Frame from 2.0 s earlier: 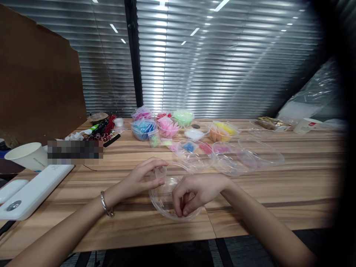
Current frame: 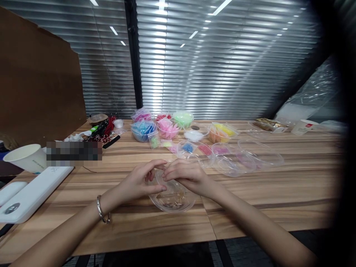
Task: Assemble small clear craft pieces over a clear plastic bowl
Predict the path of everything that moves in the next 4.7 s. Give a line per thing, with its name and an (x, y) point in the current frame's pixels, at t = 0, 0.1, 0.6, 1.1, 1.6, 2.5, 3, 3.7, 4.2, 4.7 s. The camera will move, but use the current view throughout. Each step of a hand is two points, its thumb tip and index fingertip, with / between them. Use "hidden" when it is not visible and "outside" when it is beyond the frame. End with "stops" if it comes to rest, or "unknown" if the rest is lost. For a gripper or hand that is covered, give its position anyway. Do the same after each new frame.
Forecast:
right hand: (173, 178)/(166, 181) (173, 178)/(164, 181) (172, 181)/(165, 177) (173, 178)/(166, 177) (172, 183)/(166, 178) (171, 182)/(162, 179) (169, 184)/(161, 180) (179, 193)/(179, 197) (180, 211)/(175, 211) (172, 207)/(167, 208)

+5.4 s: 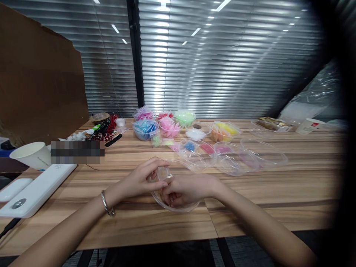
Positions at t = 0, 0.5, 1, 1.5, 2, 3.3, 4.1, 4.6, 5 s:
small clear plastic cup: (163, 174) (163, 174) (160, 169) (161, 172) (161, 172) (161, 172) (159, 166) (160, 168) (161, 171)
clear plastic bowl: (176, 189) (176, 189) (174, 183) (174, 183) (174, 183) (174, 183) (174, 182) (175, 183) (177, 185)
left hand: (166, 184)/(170, 166) (167, 185)/(171, 166) (161, 176)/(165, 157) (163, 182)/(163, 156) (164, 180)/(166, 159) (164, 181)/(164, 157) (162, 175)/(164, 155) (162, 177)/(166, 158) (163, 179)/(167, 159)
right hand: (176, 203)/(174, 206) (174, 201)/(175, 205) (171, 190)/(166, 190) (167, 168)/(163, 167) (168, 167)/(161, 168) (168, 168)/(164, 169) (171, 189)/(161, 194) (178, 192)/(178, 200) (178, 189)/(180, 191)

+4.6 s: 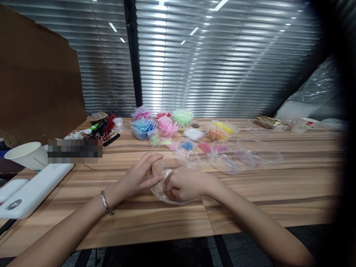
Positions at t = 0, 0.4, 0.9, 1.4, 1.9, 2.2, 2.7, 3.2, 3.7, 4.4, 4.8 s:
left hand: (160, 177)/(164, 157) (161, 178)/(165, 159) (162, 178)/(166, 161) (163, 180)/(167, 163) (164, 180)/(168, 163) (163, 180)/(167, 163) (164, 179)/(167, 163) (164, 180)/(167, 163) (163, 180)/(167, 164) (160, 177)/(162, 160) (160, 178)/(159, 162)
right hand: (176, 191)/(176, 198) (176, 188)/(178, 190) (181, 196)/(174, 205) (182, 205)/(173, 208) (182, 205)/(176, 207) (182, 197)/(175, 208) (180, 205)/(175, 207) (182, 206)/(177, 207) (181, 206)/(178, 207) (170, 186)/(168, 187) (165, 162)/(163, 162)

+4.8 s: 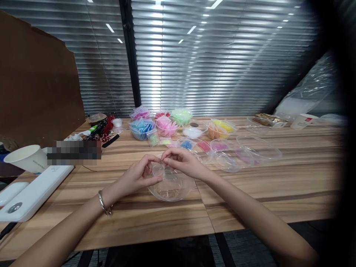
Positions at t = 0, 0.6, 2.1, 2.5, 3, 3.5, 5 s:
right hand: (164, 161)/(162, 162) (165, 165)/(157, 166) (165, 169)/(158, 171) (165, 169)/(154, 160) (164, 171)/(155, 161) (167, 167)/(157, 162) (165, 170)/(158, 161)

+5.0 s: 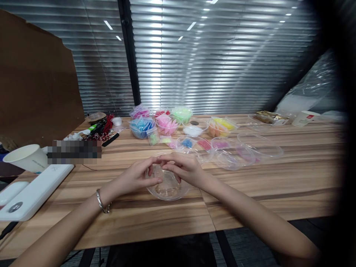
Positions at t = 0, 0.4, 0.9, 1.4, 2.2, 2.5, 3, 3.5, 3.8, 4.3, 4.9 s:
right hand: (165, 169)/(159, 160) (167, 165)/(161, 161) (164, 163)/(161, 169) (169, 159)/(162, 160) (163, 170)/(164, 170) (163, 171)/(158, 164) (163, 170)/(156, 164) (163, 170)/(157, 163) (163, 170)/(156, 163) (163, 171)/(162, 170) (167, 167)/(158, 170)

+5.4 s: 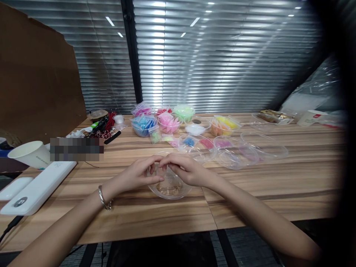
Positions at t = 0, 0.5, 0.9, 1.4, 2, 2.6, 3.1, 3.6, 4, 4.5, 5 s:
right hand: (171, 165)/(160, 168) (178, 165)/(171, 169) (179, 165)/(173, 168) (176, 159)/(171, 164) (171, 165)/(164, 169) (169, 166)/(162, 166) (169, 167)/(161, 165) (169, 168)/(161, 170) (168, 168)/(161, 167) (169, 169)/(161, 170) (168, 166)/(162, 165)

